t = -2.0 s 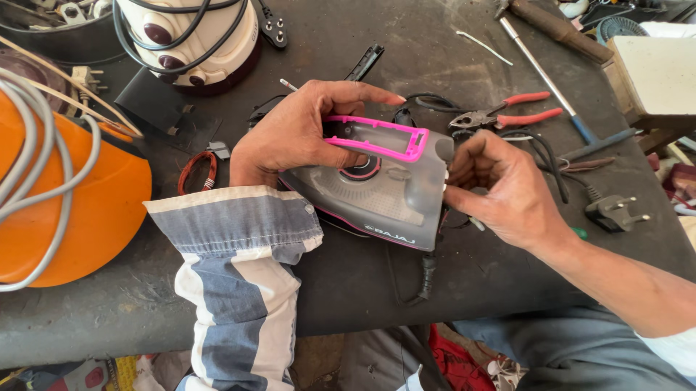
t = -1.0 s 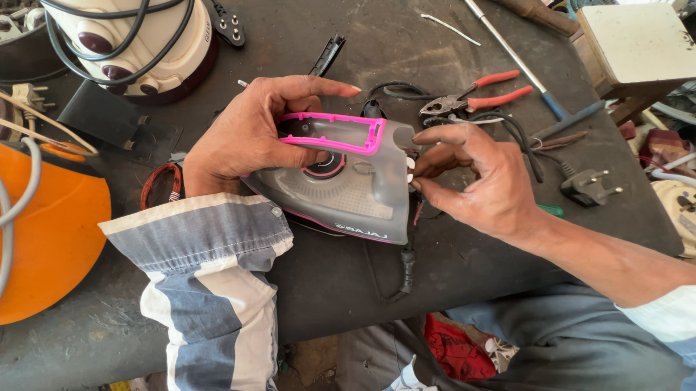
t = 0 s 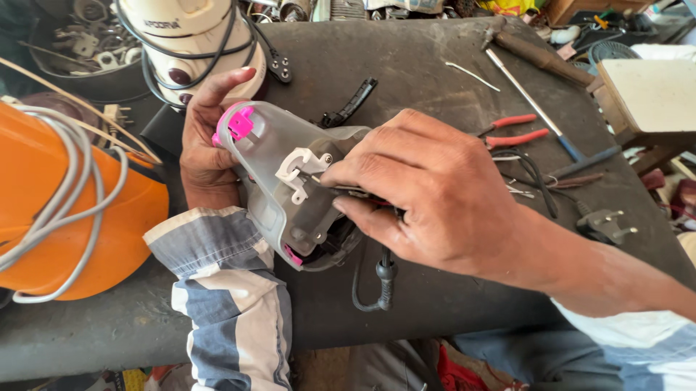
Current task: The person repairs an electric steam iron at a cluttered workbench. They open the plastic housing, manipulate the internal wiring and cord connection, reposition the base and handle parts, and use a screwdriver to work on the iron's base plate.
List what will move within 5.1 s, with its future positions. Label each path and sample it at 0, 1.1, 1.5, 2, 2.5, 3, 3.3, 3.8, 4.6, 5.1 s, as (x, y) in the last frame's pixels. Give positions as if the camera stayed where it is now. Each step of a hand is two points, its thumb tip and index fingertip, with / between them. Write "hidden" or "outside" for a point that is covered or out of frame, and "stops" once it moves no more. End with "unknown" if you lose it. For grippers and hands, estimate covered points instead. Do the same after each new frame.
grey and pink steam iron: (294, 187) (246, 167) (221, 172) (190, 179) (189, 180) (182, 181) (180, 184) (159, 194) (151, 199) (147, 200)
left hand: (241, 159)/(246, 71) (180, 131)/(208, 34) (150, 128)/(181, 30) (123, 139)/(152, 40) (123, 144)/(151, 47) (118, 148)/(147, 49) (116, 148)/(148, 50) (98, 156)/(137, 52) (89, 162)/(131, 61) (84, 164)/(126, 65)
right hand: (343, 204)/(335, 179) (267, 176)/(231, 145) (228, 154)/(196, 128) (207, 194)/(171, 175) (214, 196)/(170, 177) (205, 204)/(168, 181) (180, 205)/(157, 189) (160, 231)/(130, 215) (124, 218)/(94, 198) (145, 194)/(126, 171)

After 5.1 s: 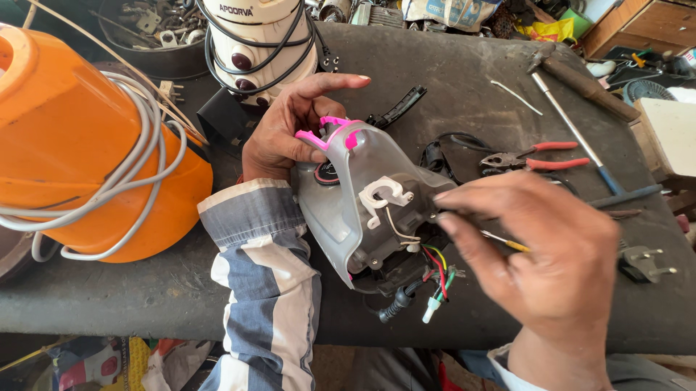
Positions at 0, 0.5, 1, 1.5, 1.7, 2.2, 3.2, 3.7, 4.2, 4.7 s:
grey and pink steam iron: (361, 203) (401, 211) (440, 224) (445, 223) (447, 224) (463, 230) (509, 244) (519, 243) (524, 256) (527, 263)
black power cord with ribbed sleeve: (396, 305) (396, 305) (458, 309) (585, 247) (560, 239) (495, 241) (468, 245) (478, 233) (484, 228) (508, 213)
left hand: (325, 168)/(359, 84) (368, 181)/(400, 115) (408, 195)/(439, 130) (421, 200)/(456, 140) (425, 201)/(470, 142) (451, 215)/(499, 171) (500, 235)/(531, 169) (553, 279)/(521, 228) (549, 290)/(520, 244) (554, 290)/(521, 247)
right hand: (443, 211)/(453, 193) (499, 283)/(499, 259) (504, 309)/(489, 291) (585, 254)/(600, 222) (575, 252)/(580, 219) (539, 257)/(531, 232) (549, 272)/(562, 262) (576, 284)/(579, 270) (584, 299)/(595, 294) (628, 292)/(639, 280)

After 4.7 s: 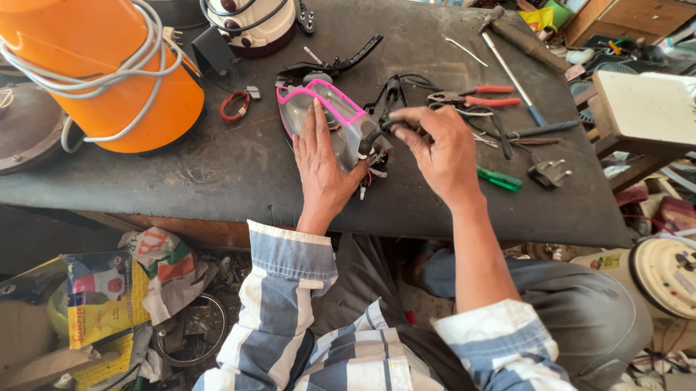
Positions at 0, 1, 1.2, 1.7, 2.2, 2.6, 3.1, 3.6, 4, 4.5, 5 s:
grey and pink steam iron: (329, 124) (338, 122) (340, 122) (344, 126) (344, 126) (345, 125) (343, 123) stops
black power cord with ribbed sleeve: (383, 127) (377, 133) (379, 136) (387, 140) (389, 131) (383, 123) (384, 118) (385, 114) (388, 114) (388, 114) (393, 122)
left hand: (368, 159)/(313, 101) (374, 162)/(322, 101) (377, 160)/(325, 102) (385, 161)/(328, 105) (384, 162)/(330, 105) (381, 163)/(330, 105) stops
right hand: (395, 133)/(396, 115) (382, 149)/(373, 115) (387, 155)/(387, 125) (390, 160)/(401, 132) (394, 146)/(395, 128) (392, 125)/(387, 111) (389, 119)/(386, 101) (391, 117)/(387, 85) (408, 125)/(397, 90) (408, 125)/(402, 93) (418, 143)/(416, 97)

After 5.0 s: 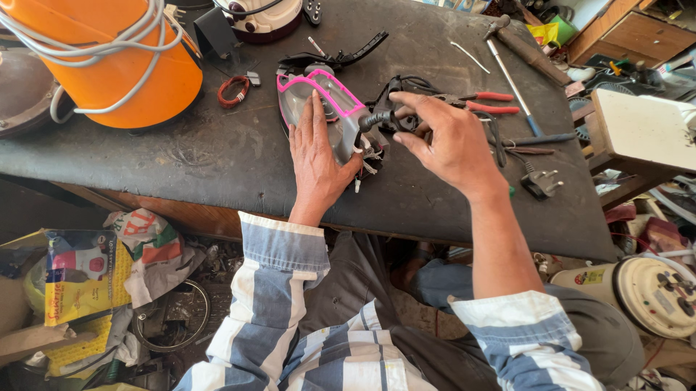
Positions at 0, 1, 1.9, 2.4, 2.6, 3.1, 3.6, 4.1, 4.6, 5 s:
grey and pink steam iron: (324, 113) (329, 123) (336, 153) (337, 150) (332, 142) (339, 139) (360, 126) (356, 121) (350, 116) (346, 116)
left hand: (358, 155)/(313, 94) (363, 159)/(316, 97) (382, 165)/(320, 98) (382, 164)/(319, 96) (376, 157)/(313, 90) (380, 154)/(322, 89) (387, 148)/(340, 89) (391, 146)/(339, 79) (376, 145)/(329, 94) (369, 143)/(325, 102)
right hand: (394, 141)/(394, 94) (417, 151)/(418, 109) (401, 216)/(412, 195) (362, 208)/(368, 193) (356, 206)/(363, 189) (363, 191)/(371, 179) (376, 185)/(384, 173) (373, 177)/(384, 169) (369, 179)/(384, 161) (378, 172)/(383, 158)

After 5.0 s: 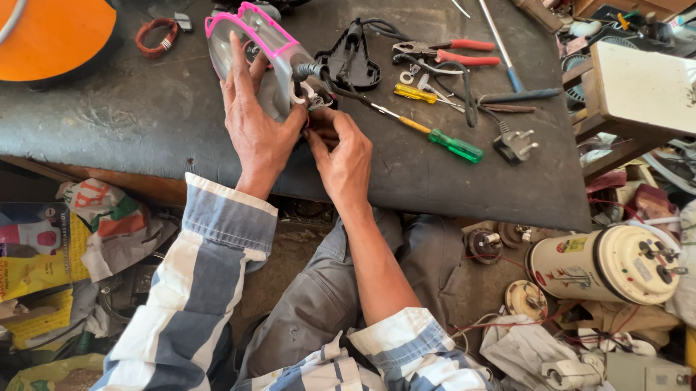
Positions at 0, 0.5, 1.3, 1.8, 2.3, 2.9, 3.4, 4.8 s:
grey and pink steam iron: (263, 61) (263, 55) (273, 59) (276, 58) (277, 59) (275, 62) (280, 59) (297, 66)
black plastic rear cover: (351, 61) (351, 61) (353, 62) (378, 85) (383, 120) (371, 118) (372, 112) (387, 95)
left hand: (301, 97)/(228, 41) (296, 98)/(232, 40) (309, 92)/(255, 37) (311, 95)/(256, 38) (310, 94)/(255, 39) (310, 99)/(256, 38) (313, 99)/(260, 37) (321, 102)/(270, 37)
right hand: (310, 131)/(314, 115) (320, 149)/(323, 119) (378, 81)/(379, 72) (408, 81)/(409, 74) (415, 129)/(427, 88) (391, 95)/(399, 85) (358, 86)/(360, 63) (411, 66)/(397, 40)

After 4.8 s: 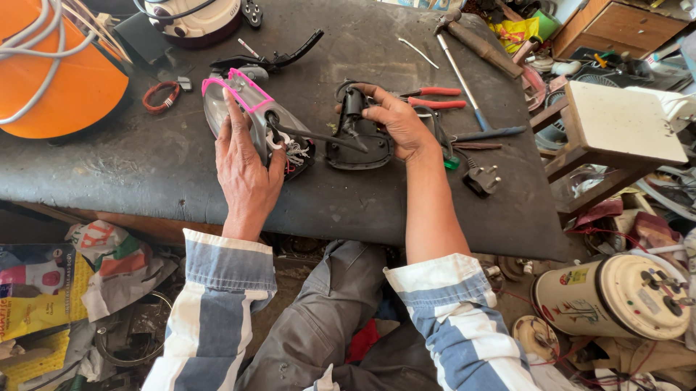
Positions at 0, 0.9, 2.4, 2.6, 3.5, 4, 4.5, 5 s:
black plastic rear cover: (358, 136) (367, 138) (367, 160) (362, 171) (355, 176) (370, 170) (343, 191) (325, 170)
right hand: (365, 112)/(353, 90) (379, 146)/(354, 93) (367, 140)/(355, 126) (363, 154)/(353, 129) (357, 164)/(351, 129) (378, 147)/(366, 121) (384, 173)/(354, 146) (348, 159)/(356, 111)

